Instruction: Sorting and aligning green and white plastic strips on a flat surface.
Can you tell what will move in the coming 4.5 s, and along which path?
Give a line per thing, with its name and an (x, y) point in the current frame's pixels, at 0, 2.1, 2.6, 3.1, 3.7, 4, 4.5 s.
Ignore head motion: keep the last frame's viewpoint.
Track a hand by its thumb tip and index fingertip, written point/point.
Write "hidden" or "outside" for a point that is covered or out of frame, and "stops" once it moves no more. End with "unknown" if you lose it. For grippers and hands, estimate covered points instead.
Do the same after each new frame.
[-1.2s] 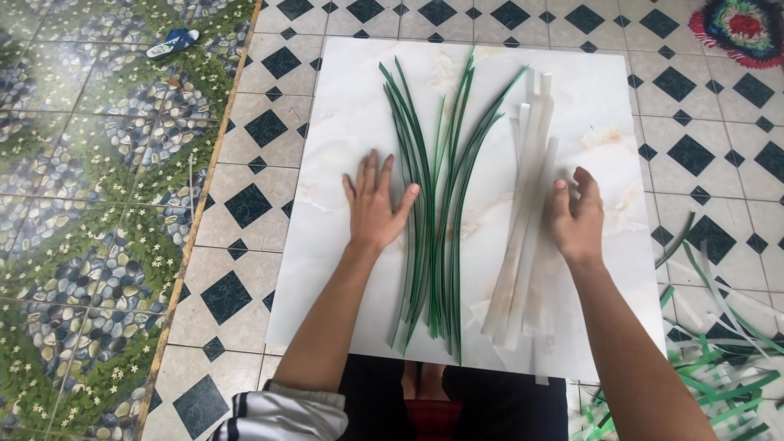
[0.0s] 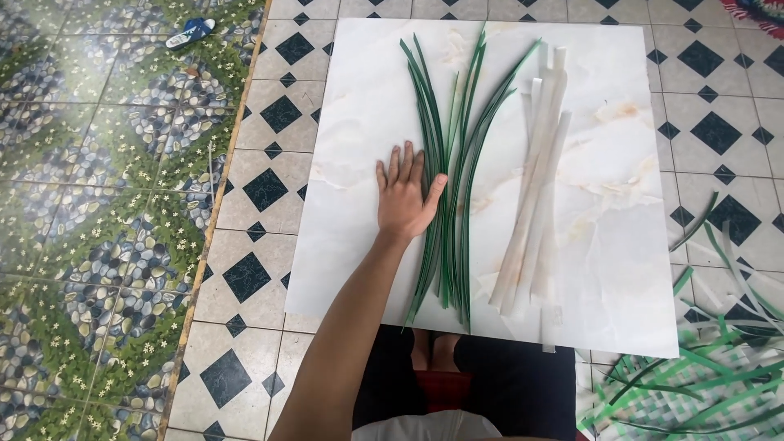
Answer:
right hand: outside (539, 173)/(556, 145) (533, 176)/(542, 146) (495, 193)/(504, 165) (471, 211)/(477, 200) (461, 205)/(466, 195) (464, 208)/(463, 196)

